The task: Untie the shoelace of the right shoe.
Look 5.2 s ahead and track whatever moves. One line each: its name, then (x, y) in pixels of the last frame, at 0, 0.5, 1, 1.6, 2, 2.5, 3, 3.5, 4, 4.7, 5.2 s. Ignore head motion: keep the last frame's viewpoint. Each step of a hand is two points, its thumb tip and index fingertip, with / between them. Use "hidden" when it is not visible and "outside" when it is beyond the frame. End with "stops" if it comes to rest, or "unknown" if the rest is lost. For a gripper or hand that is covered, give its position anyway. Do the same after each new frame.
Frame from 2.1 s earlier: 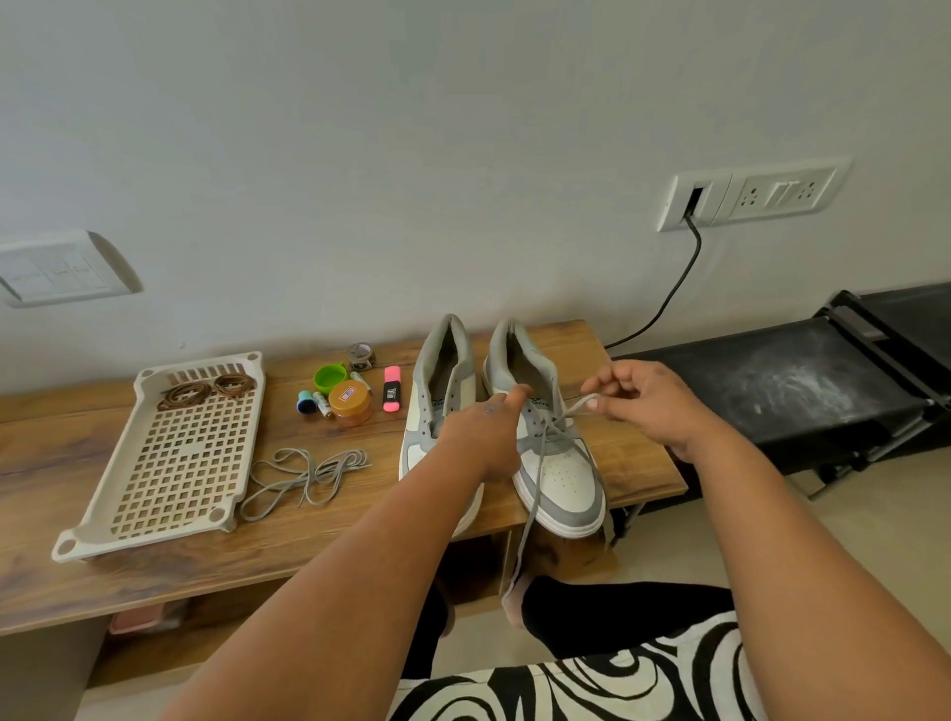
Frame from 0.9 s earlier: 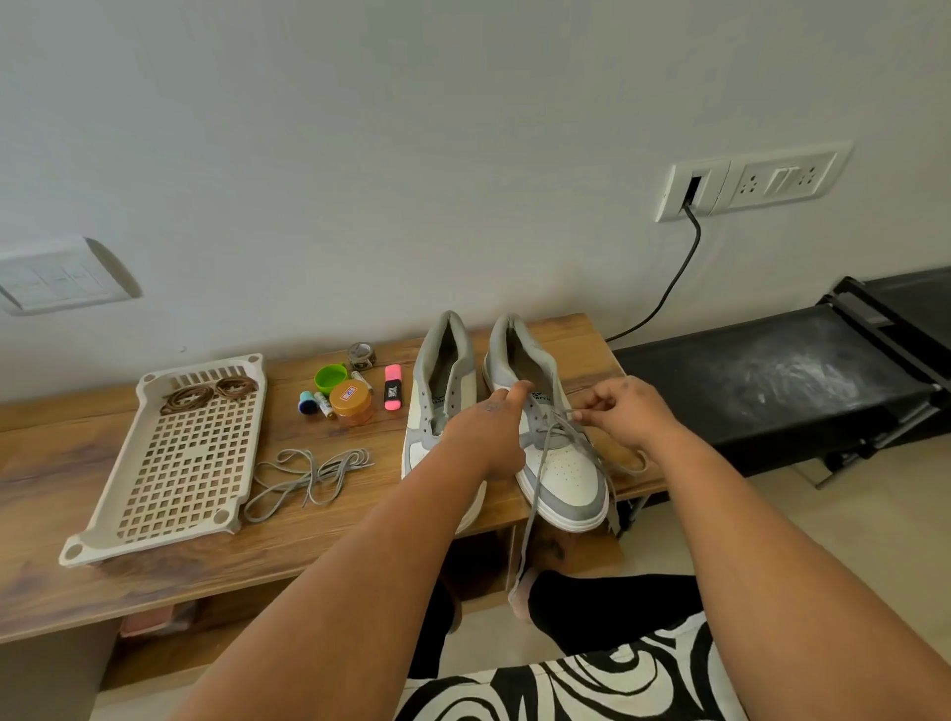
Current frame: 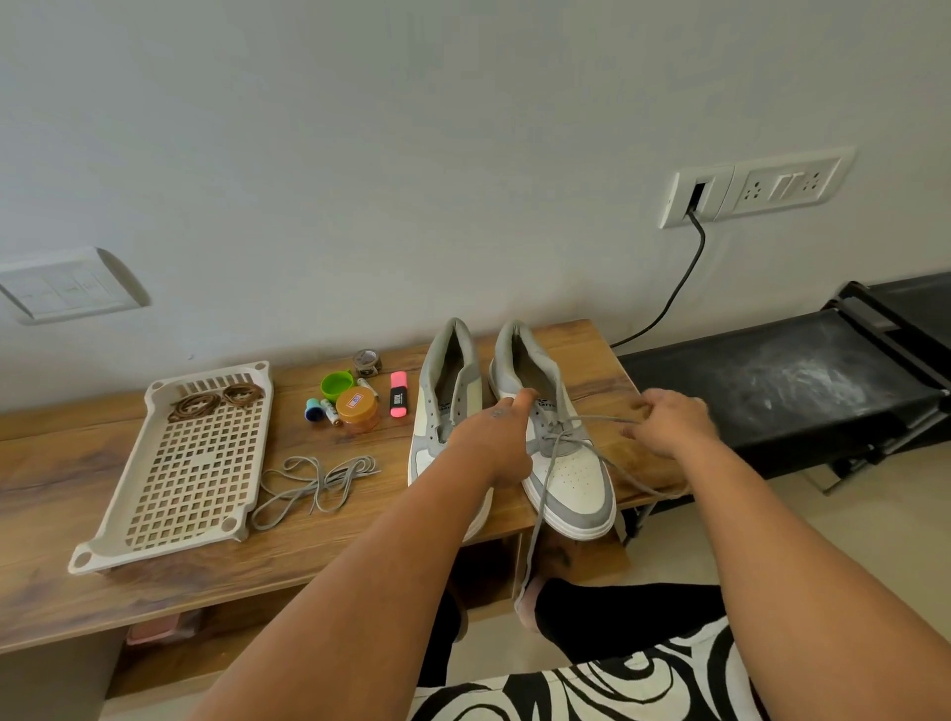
grey shoelace: (572, 433) (569, 436) (554, 446) (614, 444) (588, 445) (556, 438) (581, 427) (555, 430) (588, 424) (591, 420) (565, 426)
left hand: (520, 454)/(535, 387) (520, 454)/(536, 387) (553, 440)/(548, 420) (572, 454)/(567, 428) (576, 437)/(554, 454) (516, 445)/(555, 398) (519, 449)/(537, 403) (542, 417)/(540, 401) (527, 450)/(540, 405) (534, 452)/(544, 405) (537, 448)/(543, 405)
right hand: (619, 423)/(631, 411) (631, 412)/(647, 411) (545, 446)/(568, 447) (722, 352)/(709, 371) (598, 396)/(600, 382) (570, 429)/(552, 417) (617, 415)/(613, 410) (549, 428)/(549, 423) (651, 388)/(652, 395) (652, 367)/(647, 373) (574, 395)/(570, 398)

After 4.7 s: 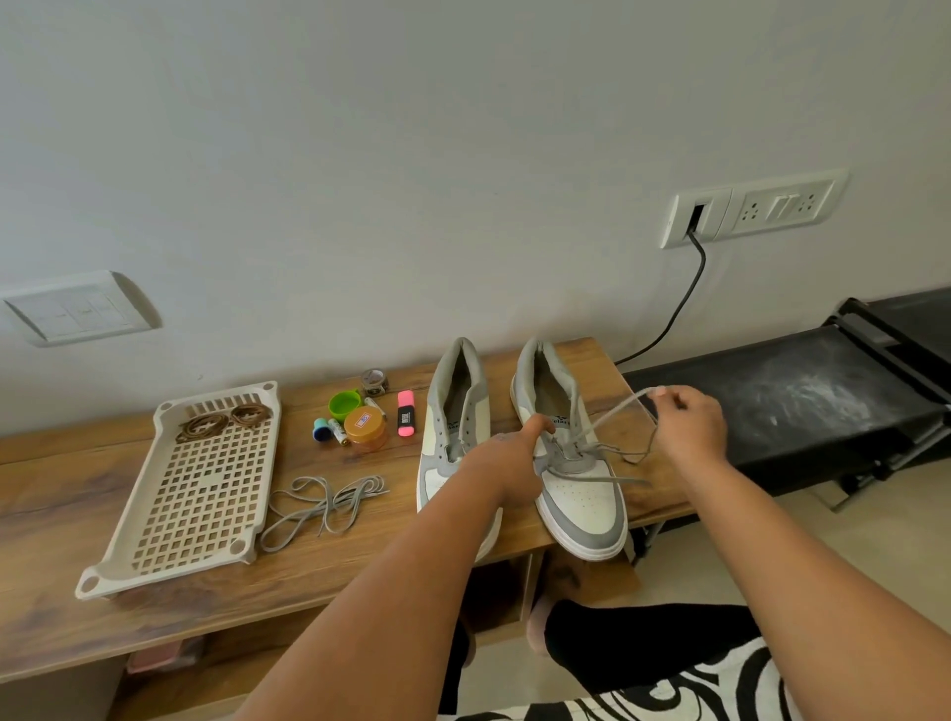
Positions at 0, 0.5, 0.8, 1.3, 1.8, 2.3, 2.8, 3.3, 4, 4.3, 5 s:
grey shoelace: (599, 439) (573, 444) (608, 440) (571, 448) (594, 455) (593, 450) (586, 454) (589, 470) (566, 452) (586, 474) (554, 472)
left hand: (543, 471)/(552, 423) (546, 467)/(550, 424) (538, 474)/(549, 426) (537, 474)/(551, 427) (585, 450)/(569, 438) (598, 451)/(579, 472) (571, 455)/(569, 437) (572, 432)/(561, 445) (536, 423)/(526, 413) (581, 450)/(570, 447) (545, 417)/(530, 410)
right hand: (659, 385)/(654, 391) (582, 414)/(578, 416) (667, 412)/(666, 422) (572, 425)/(570, 434) (614, 428)/(575, 394) (592, 445)/(557, 409) (603, 431)/(563, 409) (573, 423)/(566, 407) (583, 413)/(569, 406) (589, 407)/(571, 403) (575, 430)/(567, 401)

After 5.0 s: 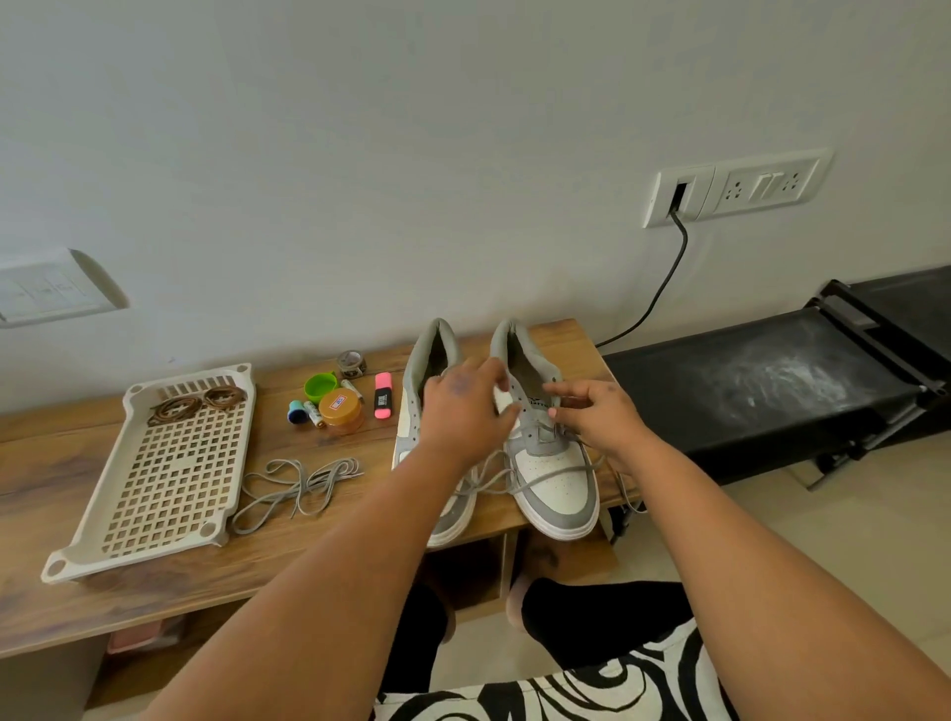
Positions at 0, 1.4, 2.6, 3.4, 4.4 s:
grey shoelace: (528, 453) (544, 465) (509, 461) (495, 478) (482, 487)
left hand: (518, 398)/(504, 391) (542, 414)/(541, 393) (516, 365)/(514, 376) (483, 436)/(497, 435) (434, 411)/(411, 344)
right hand: (549, 411)/(543, 382) (550, 414)/(546, 386) (529, 409)/(524, 347) (495, 403)/(473, 365) (460, 423)/(456, 451)

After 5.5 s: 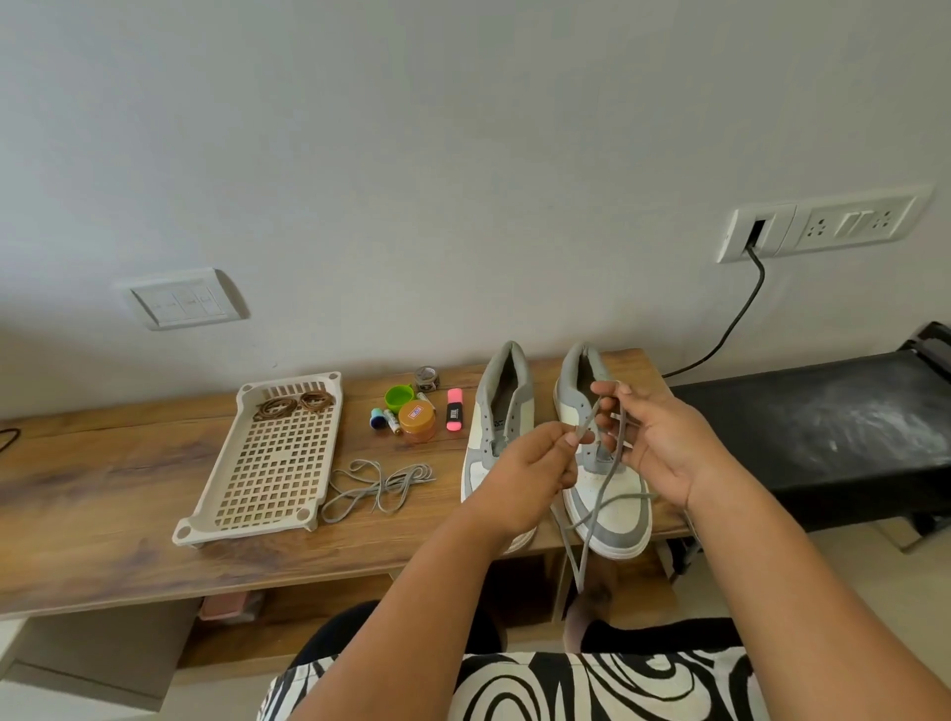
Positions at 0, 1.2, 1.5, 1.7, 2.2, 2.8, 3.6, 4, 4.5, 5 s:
grey shoelace: (597, 468) (588, 493) (609, 478) (598, 459) (543, 476) (540, 438) (593, 476) (599, 425) (549, 441) (564, 446)
left hand: (570, 434)/(591, 451) (527, 433)/(531, 368) (566, 466)/(576, 420) (577, 462)/(594, 452) (557, 453)/(578, 468) (543, 422)/(573, 420) (544, 449)/(562, 396) (564, 464)/(599, 457) (550, 440)/(577, 426) (557, 465)/(586, 458)
right hand: (615, 390)/(588, 389) (548, 439)/(540, 464) (591, 397)/(577, 410) (625, 377)/(603, 372) (575, 428)/(559, 390) (551, 440)/(530, 445) (565, 433)/(554, 458) (645, 363)/(624, 359) (546, 441)/(524, 420) (571, 403)/(553, 379)

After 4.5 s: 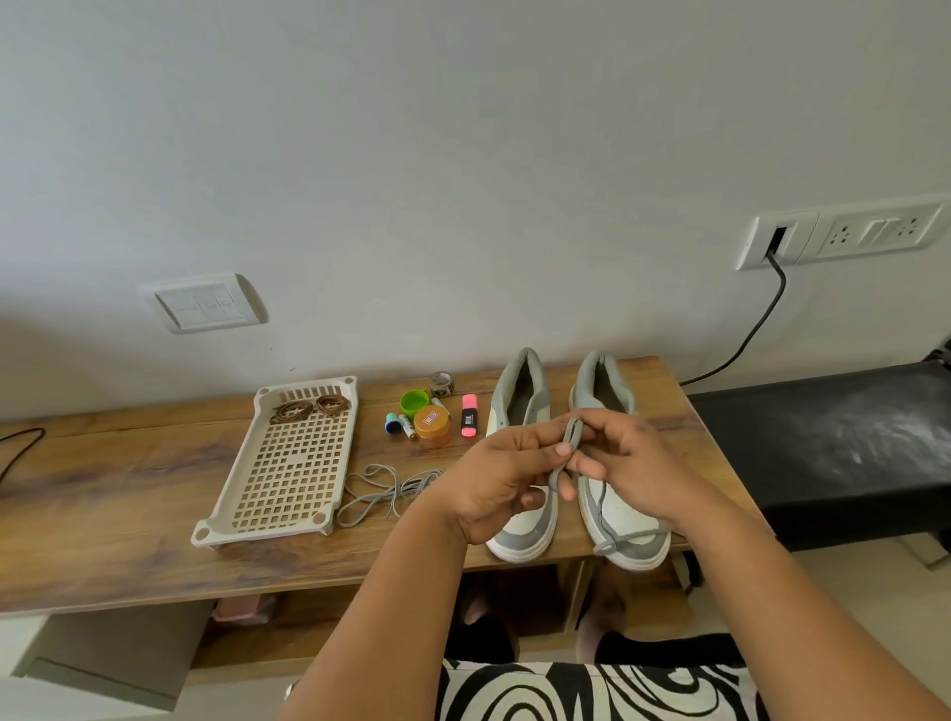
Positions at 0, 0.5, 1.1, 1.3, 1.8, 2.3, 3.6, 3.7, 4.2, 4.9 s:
grey shoelace: (569, 449) (584, 454) (556, 435) (544, 432) (601, 449) (612, 442) (607, 458) (605, 456) (566, 437) (525, 418)
left hand: (571, 449)/(598, 435) (577, 474)/(607, 468) (558, 428)/(576, 400) (541, 418)/(543, 370) (585, 465)/(601, 415) (577, 464)/(589, 444) (582, 476)/(606, 470) (583, 475)/(607, 473) (570, 432)/(599, 419) (520, 401)/(508, 345)
right hand: (565, 449)/(544, 428) (591, 411)/(573, 386) (563, 445)/(544, 456) (550, 457)/(529, 459) (609, 427)/(608, 445) (664, 403)/(679, 415) (622, 432)/(620, 456) (621, 422)/(616, 444) (576, 446)/(573, 474) (539, 457)/(528, 484)

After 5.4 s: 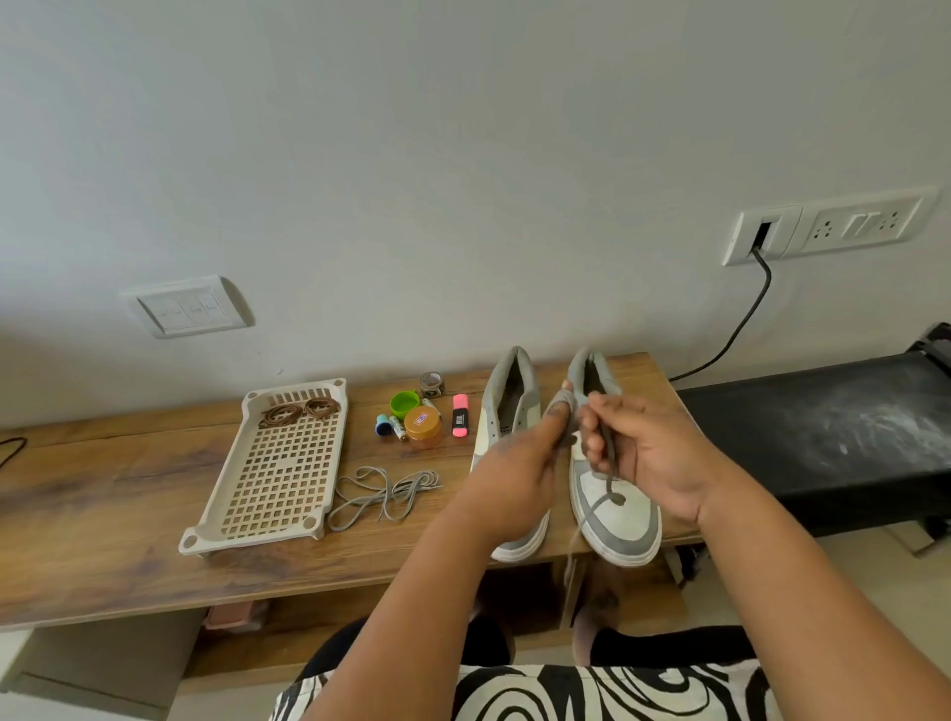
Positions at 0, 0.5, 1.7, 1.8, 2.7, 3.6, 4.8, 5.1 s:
grey shoelace: (584, 424) (620, 425) (565, 444) (564, 443) (577, 434) (549, 439) (581, 450) (553, 428)
left hand: (552, 444)/(568, 394) (572, 472)/(583, 493) (557, 445)/(582, 451) (559, 444)/(588, 451) (566, 459)/(582, 436) (549, 432)/(574, 447) (569, 455)/(569, 484) (549, 425)/(586, 436)
right hand: (585, 398)/(583, 428) (703, 353)/(679, 341) (593, 409)/(578, 391) (585, 415)/(567, 399) (601, 391)/(590, 406) (553, 442)/(537, 436) (597, 402)/(585, 417) (594, 407)/(567, 385)

